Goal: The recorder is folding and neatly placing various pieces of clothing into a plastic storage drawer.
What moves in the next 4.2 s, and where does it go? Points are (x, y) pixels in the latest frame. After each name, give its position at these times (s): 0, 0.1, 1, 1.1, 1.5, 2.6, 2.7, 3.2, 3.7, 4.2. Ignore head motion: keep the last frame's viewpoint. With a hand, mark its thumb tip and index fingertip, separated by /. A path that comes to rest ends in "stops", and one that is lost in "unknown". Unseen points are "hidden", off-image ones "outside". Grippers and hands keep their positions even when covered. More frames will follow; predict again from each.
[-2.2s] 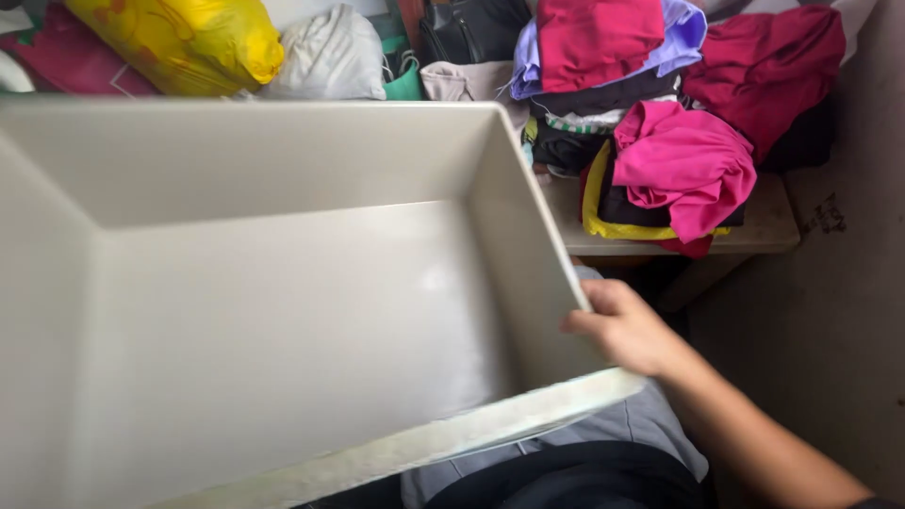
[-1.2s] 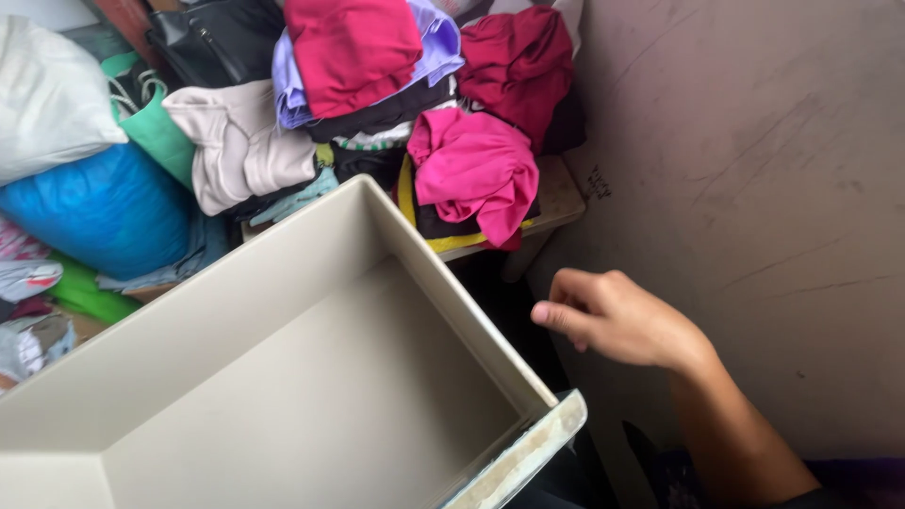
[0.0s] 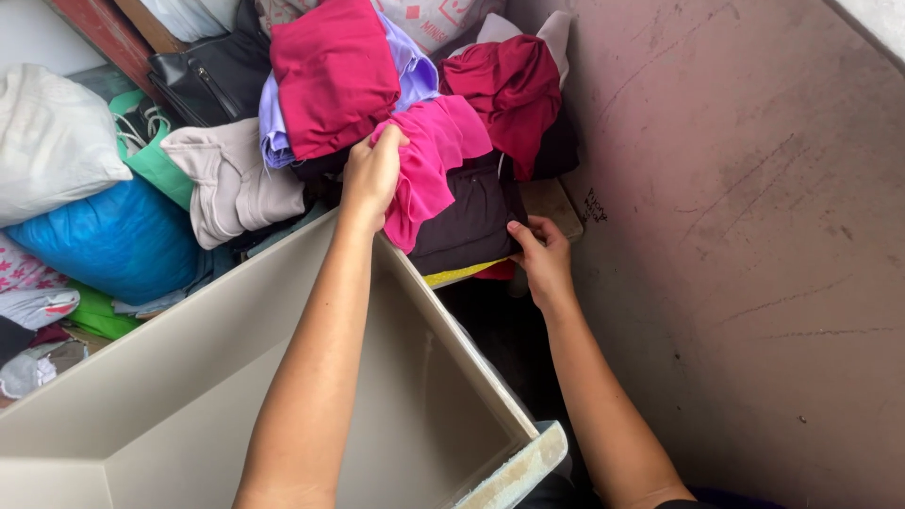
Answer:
bright pink shorts: (431, 158) (432, 163) (308, 345) (303, 367) (346, 361) (360, 343) stops
left hand: (398, 134)/(408, 143) (399, 138)/(409, 146) (246, 351)/(200, 337) (262, 380)/(246, 370) (313, 370)/(311, 360) (471, 270)/(442, 213) (484, 265)/(453, 201) (448, 210)/(423, 186) stops
right hand: (514, 224)/(515, 219) (512, 224)/(514, 219) (299, 307)/(283, 295) (288, 338)/(276, 325) (346, 327)/(352, 281) (487, 231)/(505, 236) (485, 232)/(509, 230) (487, 204)/(505, 195) (478, 167)/(487, 175) (471, 179)/(465, 170)

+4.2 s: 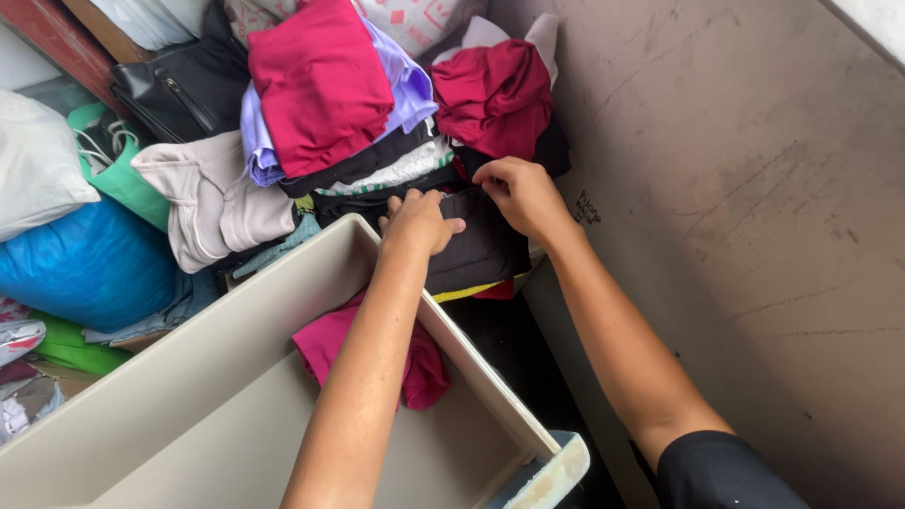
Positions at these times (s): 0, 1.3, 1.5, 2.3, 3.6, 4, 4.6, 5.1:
folded dark gray garment: (474, 243) (474, 243) (474, 243) (474, 243) (460, 213) (464, 204) (367, 183) (349, 307)
left hand: (464, 223)/(439, 197) (466, 224)/(440, 199) (465, 224)/(438, 198) (465, 225)/(437, 199) (451, 255)/(462, 209) (442, 220)/(447, 203) (330, 213)/(347, 186) (290, 364)/(306, 337)
right hand: (490, 185)/(484, 176) (485, 195)/(484, 179) (483, 202)/(481, 186) (522, 183)/(524, 191) (513, 230)/(516, 223) (498, 267)/(509, 261) (499, 259)/(513, 251) (501, 255)/(511, 247)

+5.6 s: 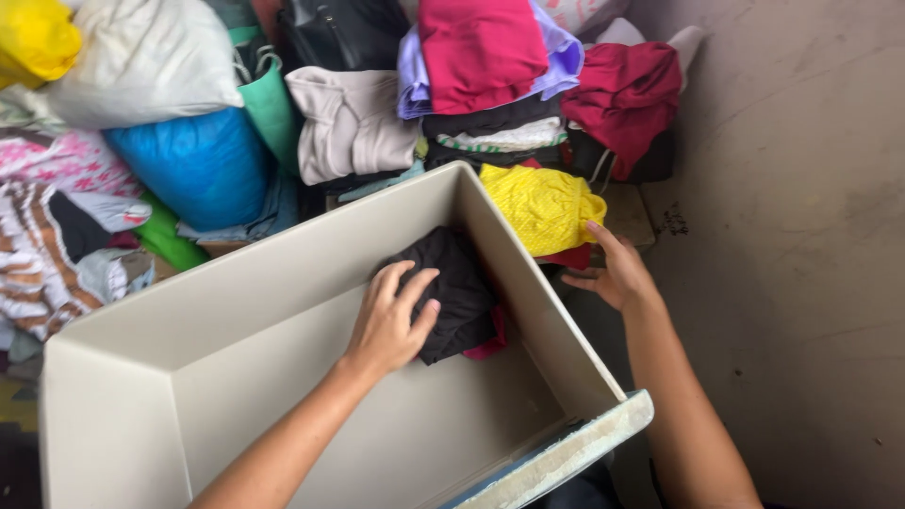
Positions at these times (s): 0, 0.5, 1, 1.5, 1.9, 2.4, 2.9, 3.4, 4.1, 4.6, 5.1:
folded dark gray garment: (441, 294) (442, 313) stops
yellow dotted shorts: (544, 208) (544, 208) (560, 199) (562, 177) (519, 164) (548, 115) (482, 233) (424, 271) (438, 286) (445, 292) (445, 292)
red drawstring shorts: (568, 257) (568, 257) (568, 257) (568, 257) (568, 257) (568, 257) (568, 257) (568, 257) (568, 257) (568, 257) (566, 192)
left hand: (434, 304)/(432, 270) (516, 237)/(506, 242) (559, 235)/(575, 185) (561, 192)/(561, 162) (474, 156)/(491, 124) (543, 158)/(526, 104) (393, 202)/(409, 202) (416, 240)/(408, 222) (470, 278)/(457, 240) (545, 200)/(531, 186) (538, 242)/(547, 190)
right hand: (590, 224)/(589, 225) (610, 231)/(600, 238) (602, 239)/(597, 231) (585, 240)/(596, 224) (576, 240)/(587, 223) (646, 170)/(603, 179) (514, 243)/(495, 195) (452, 326)/(457, 226) (499, 369)/(470, 294) (570, 254)/(573, 262) (576, 224)/(569, 227)

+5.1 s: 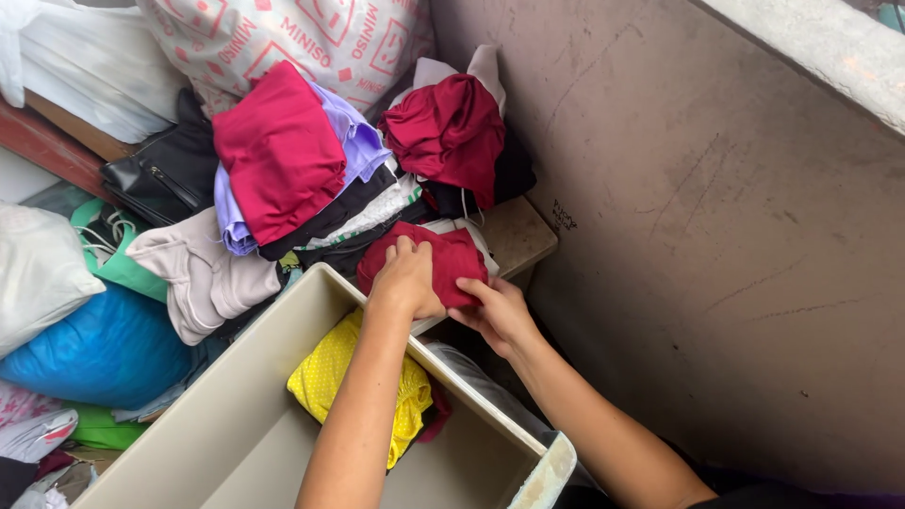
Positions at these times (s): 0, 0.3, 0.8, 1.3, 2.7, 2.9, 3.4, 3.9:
red drawstring shorts: (431, 264) (435, 234) (447, 253) (380, 324) (333, 437) (344, 443) stops
folded white garment: (474, 240) (474, 240) (474, 240) (474, 240) (474, 240) (474, 240) (434, 279) (396, 243)
left hand: (435, 312)/(426, 257) (429, 260)/(415, 237) (446, 264)/(428, 231) (320, 312)/(346, 289) (406, 392)/(352, 349) (394, 386)/(336, 336) (450, 308)/(423, 264) (409, 245)/(384, 241)
right hand: (464, 280)/(463, 281) (458, 249)/(448, 250) (489, 238)/(440, 239) (514, 247)/(423, 241) (451, 287)/(465, 281) (476, 290)/(493, 288) (448, 262)/(447, 264) (475, 277)/(488, 267)

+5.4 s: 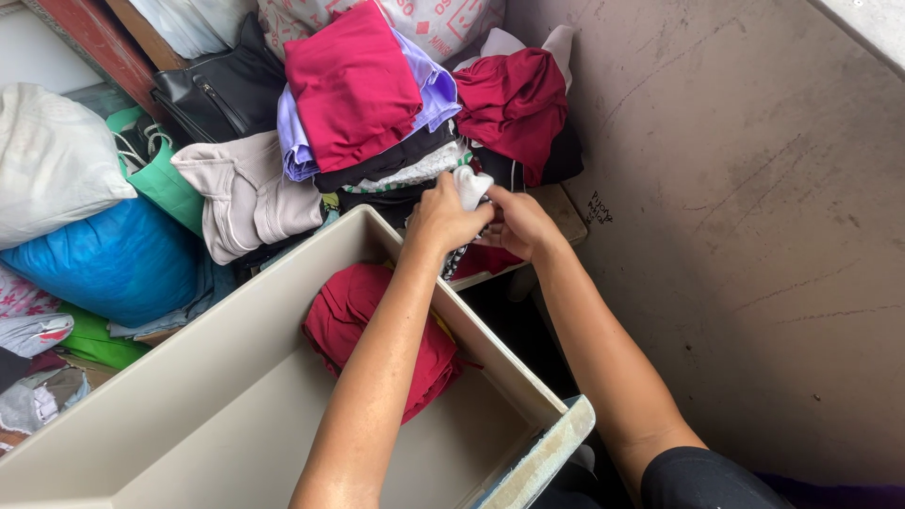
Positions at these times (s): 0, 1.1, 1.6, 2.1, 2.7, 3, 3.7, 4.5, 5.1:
folded white garment: (470, 187) (465, 162) (382, 271) (359, 296) (398, 357) stops
folded crimson and pale lavender clothes: (488, 259) (488, 259) (488, 259) (488, 259) (488, 259) (488, 259) (473, 212) (513, 196) (342, 303)
left hand: (485, 203)/(449, 184) (472, 192)/(441, 167) (366, 301)/(352, 251) (385, 380)/(382, 321) (411, 287)/(380, 270) (459, 181)/(446, 190) (453, 197)/(438, 195) (437, 195)/(438, 214) (326, 277)/(330, 278)
right hand: (484, 187)/(472, 201) (518, 195)/(514, 214) (398, 212)/(374, 249) (382, 339)/(373, 261) (505, 236)/(517, 230) (499, 224)/(511, 218) (494, 229)/(524, 211) (544, 200)/(542, 176) (390, 294)/(398, 258)

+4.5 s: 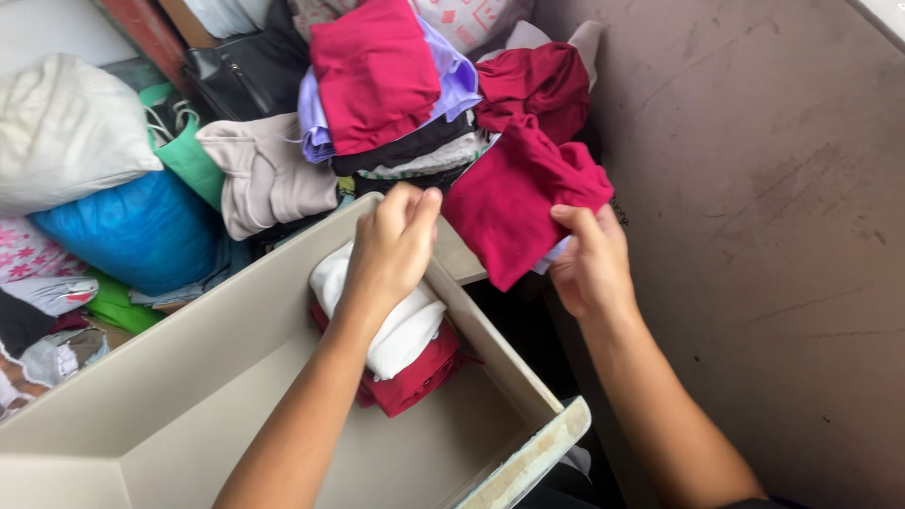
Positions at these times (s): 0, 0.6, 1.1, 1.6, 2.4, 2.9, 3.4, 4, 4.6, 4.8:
folded crimson and pale lavender clothes: (523, 198) (355, 287) (347, 297) (342, 294) (364, 287) stops
folded crimson garment: (372, 75) (372, 75) (372, 75) (372, 75) (358, 45) (355, 43) (354, 33) (276, 120) (273, 352) (307, 378)
left hand: (448, 192)/(448, 211) (334, 267)/(338, 268) (369, 310)/(335, 271) (373, 319)/(344, 276) (377, 139)/(358, 62) (378, 101)/(365, 61) (359, 71)/(344, 38) (244, 107)/(228, 79) (264, 398)/(243, 381) (314, 447)/(310, 414)
right hand: (555, 204)/(555, 180) (395, 287)/(406, 252) (377, 318)/(364, 260) (388, 337)/(368, 272) (410, 80)/(379, 65) (400, 63)/(379, 50) (377, 34)/(362, 16) (294, 70)/(274, 58) (302, 360)/(280, 354) (372, 405)/(333, 388)

